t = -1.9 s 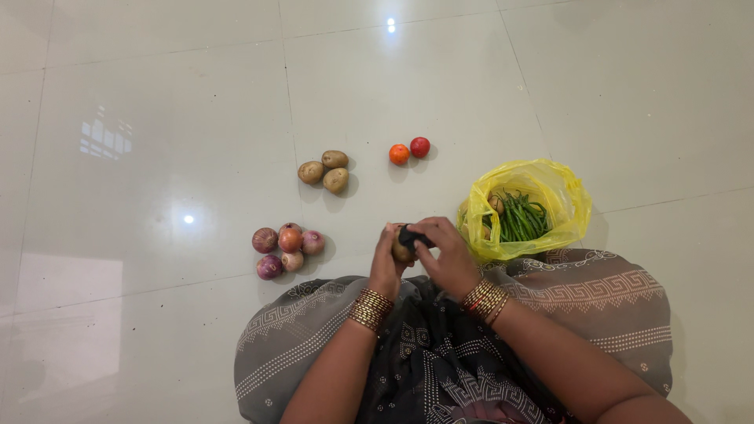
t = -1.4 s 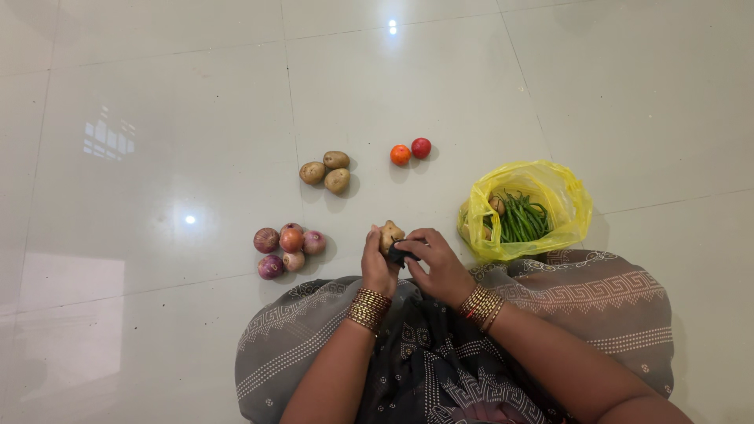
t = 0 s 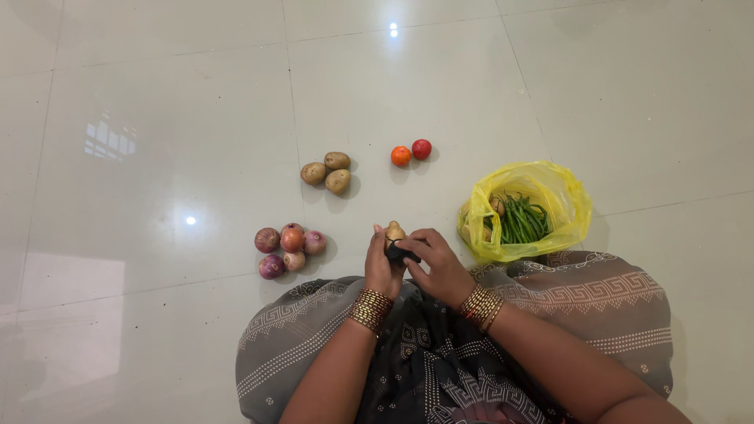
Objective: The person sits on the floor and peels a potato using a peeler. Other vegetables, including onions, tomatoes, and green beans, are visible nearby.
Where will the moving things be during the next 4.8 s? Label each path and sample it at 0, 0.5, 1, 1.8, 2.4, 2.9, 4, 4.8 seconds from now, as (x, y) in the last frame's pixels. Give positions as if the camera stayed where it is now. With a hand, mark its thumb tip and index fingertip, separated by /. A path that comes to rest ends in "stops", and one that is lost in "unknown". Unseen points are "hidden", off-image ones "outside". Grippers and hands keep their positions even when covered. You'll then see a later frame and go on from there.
light brown potato: (395, 238) (403, 246) (407, 247) (409, 247) (410, 250) (398, 239) stops
black peeler: (399, 252) (418, 235) (418, 234) (420, 233) (418, 237) (405, 249) (416, 238) (412, 242)
left hand: (375, 226)/(393, 229) (390, 229)/(408, 231) (397, 227)/(412, 232) (398, 228)/(415, 235) (397, 227)/(420, 240) (381, 227)/(401, 227) stops
right hand: (407, 262)/(398, 243) (420, 242)/(415, 225) (420, 241)/(415, 223) (422, 239)/(417, 222) (422, 243)/(415, 226) (411, 257)/(403, 240) (420, 245)/(414, 228) (415, 249)/(411, 231)

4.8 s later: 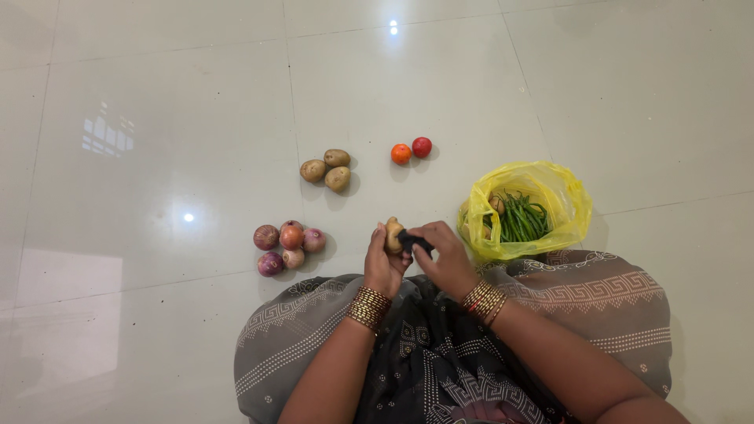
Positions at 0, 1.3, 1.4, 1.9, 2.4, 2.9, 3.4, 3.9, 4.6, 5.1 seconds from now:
light brown potato: (395, 236) (403, 241) (396, 238) (408, 246) (401, 235) (395, 233) (406, 245) (400, 240) (403, 241) (396, 234)
left hand: (379, 221)/(396, 226) (388, 222)/(410, 232) (377, 219)/(404, 229) (393, 221)/(416, 240) (384, 221)/(405, 224) (377, 224)/(395, 226) (393, 227)/(413, 227) (385, 223)/(406, 226) (387, 223)/(411, 227) (377, 225)/(398, 225)

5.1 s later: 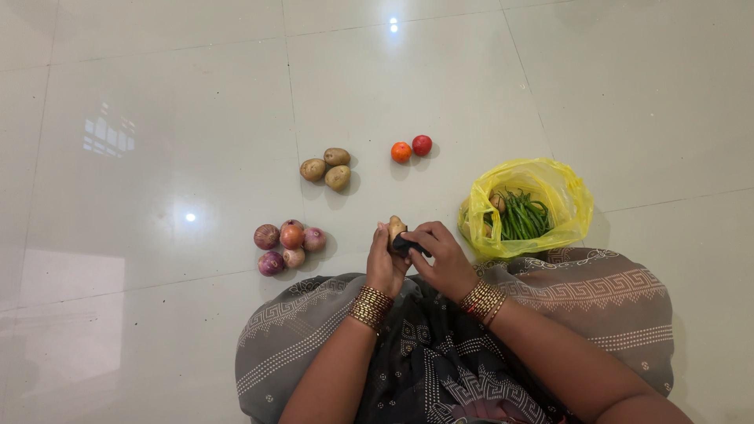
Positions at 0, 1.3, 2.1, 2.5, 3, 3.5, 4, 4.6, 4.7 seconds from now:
light brown potato: (397, 233) (399, 233) (399, 233) (409, 242) (408, 245) (398, 235) (399, 237) (406, 244) (401, 240)
black peeler: (406, 245) (406, 245) (409, 245) (420, 232) (418, 235) (405, 246) (412, 240) (422, 232) (416, 236)
left hand: (377, 225)/(398, 225) (385, 223)/(407, 234) (383, 223)/(406, 230) (391, 225)/(416, 234) (393, 224)/(413, 230) (380, 223)/(400, 226) (382, 223)/(402, 225) (395, 229)/(413, 227) (386, 226)/(405, 225)
right hand: (411, 254)/(404, 235) (413, 253)/(406, 234) (413, 252)/(406, 235) (422, 238)/(418, 221) (421, 242)/(416, 226) (411, 254)/(404, 237) (416, 249)/(410, 231) (423, 237)/(416, 221) (419, 244)/(414, 227)

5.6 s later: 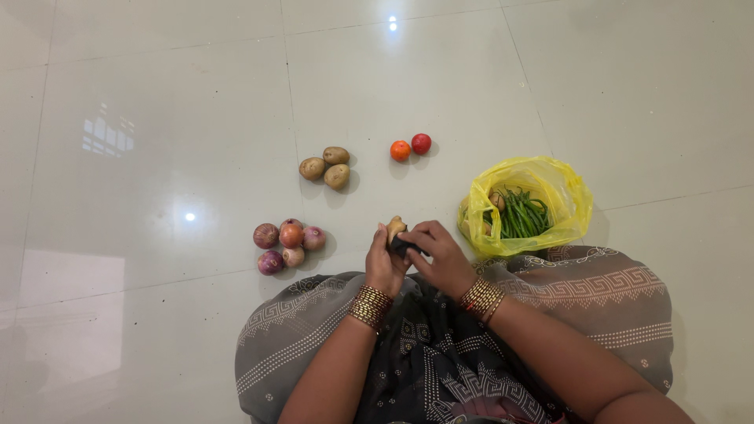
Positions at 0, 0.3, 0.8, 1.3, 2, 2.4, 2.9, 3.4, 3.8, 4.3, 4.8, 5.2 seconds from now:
light brown potato: (396, 233) (405, 242) (397, 232) (405, 239) (404, 239) (404, 244) (405, 235) (410, 240) (406, 237) (399, 235) (411, 241) (404, 239)
black peeler: (403, 245) (417, 234) (403, 245) (418, 234) (417, 234) (412, 237) (414, 250) (424, 234) (412, 245) (409, 249) (425, 232) (414, 242)
left hand: (378, 225)/(398, 225) (392, 224)/(412, 223) (378, 225)/(401, 227) (389, 222)/(411, 231) (390, 223)/(409, 229) (388, 224)/(412, 226) (386, 225)/(406, 231) (393, 228)/(415, 231) (388, 227)/(409, 225) (379, 226)/(402, 229) (393, 226)/(412, 234) (390, 227)/(407, 231)
right hand: (409, 254)/(401, 235) (418, 241)/(413, 224) (410, 254)/(403, 234) (420, 241)/(415, 223) (420, 240)/(416, 224) (418, 245)/(412, 229) (418, 258)/(411, 240) (425, 242)/(421, 225) (418, 252)/(411, 236) (414, 256)/(405, 238) (425, 238)/(418, 221) (419, 249)/(410, 232)

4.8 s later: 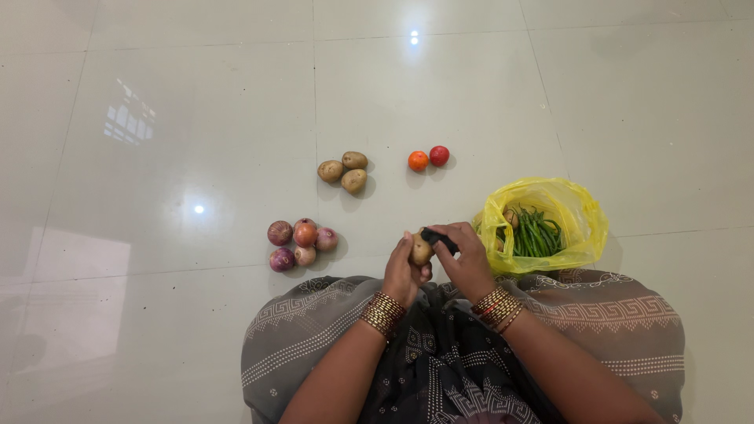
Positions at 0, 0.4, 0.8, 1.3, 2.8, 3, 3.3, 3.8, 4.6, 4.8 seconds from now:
black peeler: (437, 239) (426, 249) (427, 249) (438, 240) (439, 239) (430, 247) (436, 243) (427, 252) (427, 253) (431, 248)
left hand: (405, 231)/(423, 241) (402, 232)/(418, 237) (399, 233)/(417, 240) (412, 236)/(431, 251) (408, 233)/(434, 244) (399, 229)/(425, 237) (408, 229)/(428, 242) (395, 226)/(417, 237) (386, 226)/(413, 232) (397, 225)/(423, 231)
right hand: (436, 245)/(431, 228) (429, 256)/(423, 238) (428, 257)/(424, 238) (439, 245)/(434, 227) (439, 243)/(434, 227) (432, 254)/(426, 236) (437, 248)/(431, 231) (429, 258)/(423, 240) (430, 259)/(421, 241) (434, 253)/(427, 235)

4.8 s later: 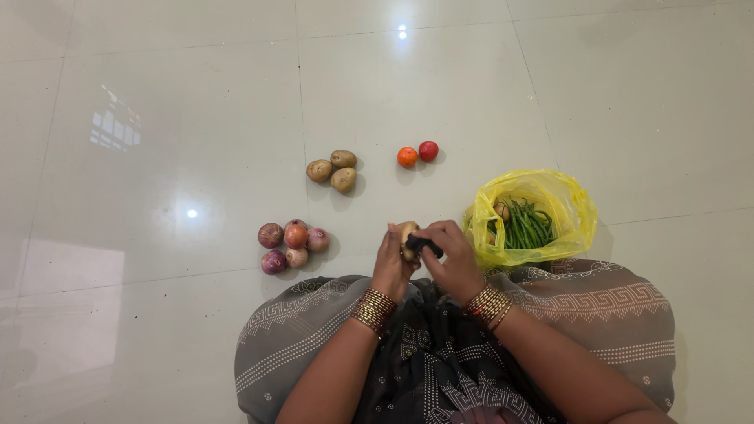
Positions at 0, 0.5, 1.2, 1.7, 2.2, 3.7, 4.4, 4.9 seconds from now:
light brown potato: (409, 240) (406, 240) (411, 241) (421, 246) (412, 237) (407, 237) (422, 251) (410, 246)
left hand: (388, 223)/(415, 228) (387, 224)/(411, 226) (388, 229)/(410, 221) (407, 234)/(423, 225) (400, 231)/(411, 228) (399, 231)/(401, 228) (416, 241)/(426, 234) (410, 237)/(412, 227)

